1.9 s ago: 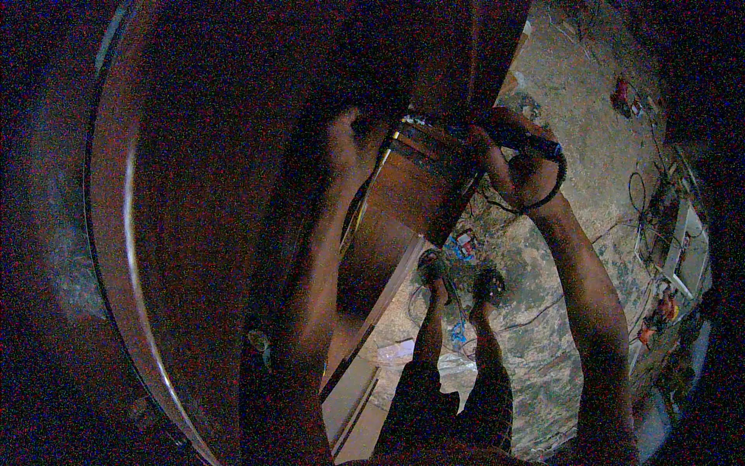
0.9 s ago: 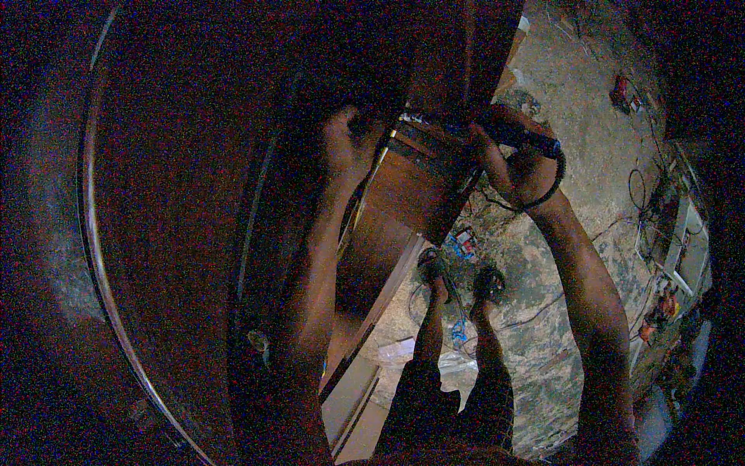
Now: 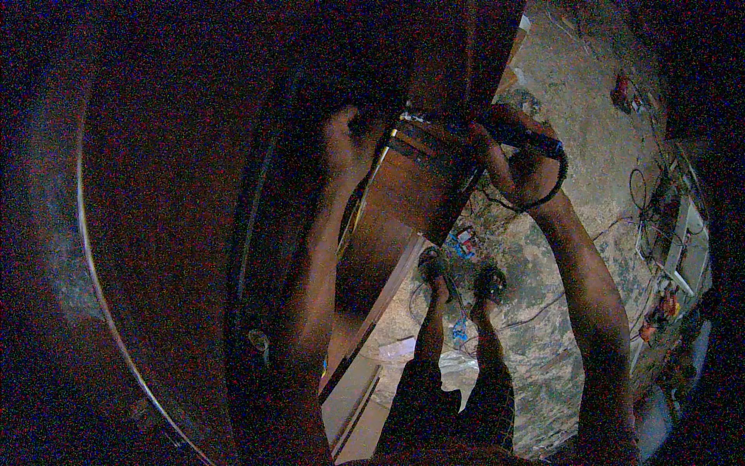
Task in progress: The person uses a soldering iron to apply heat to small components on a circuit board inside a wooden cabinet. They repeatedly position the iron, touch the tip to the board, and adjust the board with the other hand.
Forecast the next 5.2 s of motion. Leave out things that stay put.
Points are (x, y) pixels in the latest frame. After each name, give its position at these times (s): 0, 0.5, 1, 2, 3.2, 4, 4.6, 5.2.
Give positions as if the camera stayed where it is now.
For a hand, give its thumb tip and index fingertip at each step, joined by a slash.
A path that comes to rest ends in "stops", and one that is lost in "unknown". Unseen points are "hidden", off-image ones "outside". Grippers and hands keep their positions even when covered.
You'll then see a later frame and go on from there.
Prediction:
blue corded soldering iron: (503, 133) (503, 134) (504, 133) (504, 131) (502, 127) (528, 137) (589, 230) (565, 266)
left hand: (378, 128)/(353, 110) (379, 127)/(353, 110) (381, 126)/(357, 110) (381, 126)/(362, 110) (394, 125)/(380, 116) (384, 115)/(372, 108) (350, 205)/(337, 205) (364, 253)/(356, 244)
right hand: (478, 133)/(482, 123) (481, 136)/(485, 125) (479, 131)/(481, 120) (483, 135)/(485, 125) (479, 128)/(479, 118) (505, 132)/(503, 123) (606, 243)/(598, 227) (574, 283)/(574, 262)

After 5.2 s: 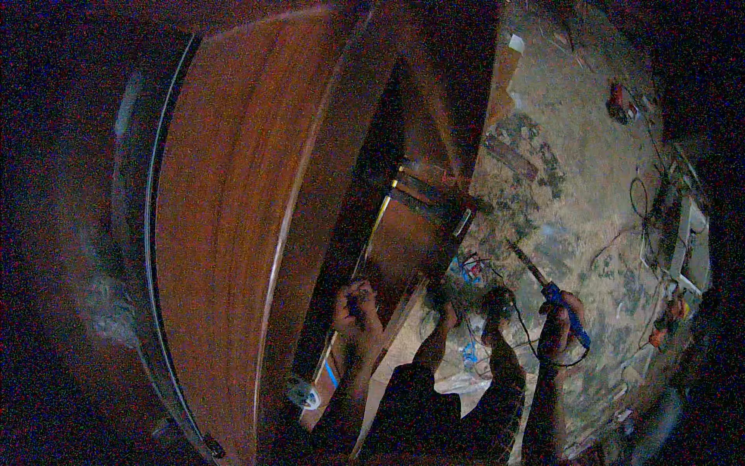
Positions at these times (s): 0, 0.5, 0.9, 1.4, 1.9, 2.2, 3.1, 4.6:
blue corded soldering iron: (554, 296) (524, 273) (490, 222) (479, 206) (492, 212) hidden hidden hidden
left hand: (366, 293)/(359, 284) (377, 278)/(371, 272) (381, 278)/(376, 276) (385, 276)/(380, 276) (387, 281)/(380, 280) (380, 279)/(373, 278) (392, 269)/(386, 265) (418, 226)/(403, 218)
right hand: (562, 312)/(563, 291) (516, 280)/(516, 264) (486, 227)/(480, 207) (473, 210)/(466, 191) (472, 214)/(466, 194) (467, 216)/(459, 193) (493, 217)/(480, 191) (476, 212)/(473, 190)

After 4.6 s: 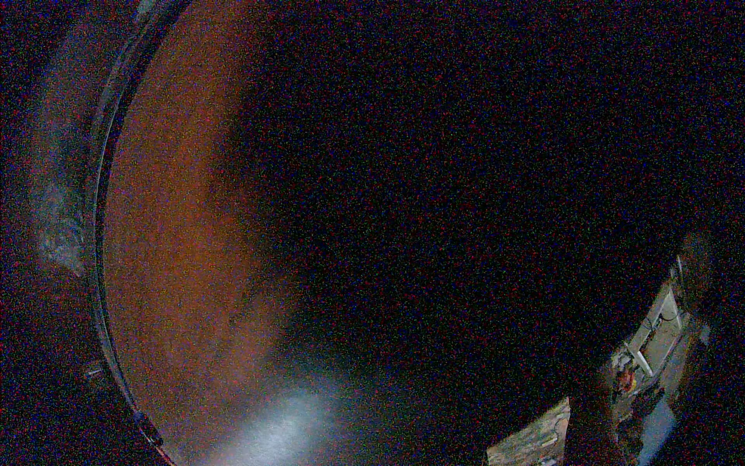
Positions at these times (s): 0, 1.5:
left hand: (430, 219)/(415, 205) (405, 222)/(401, 216)
right hand: (498, 222)/(501, 199) (497, 247)/(498, 228)

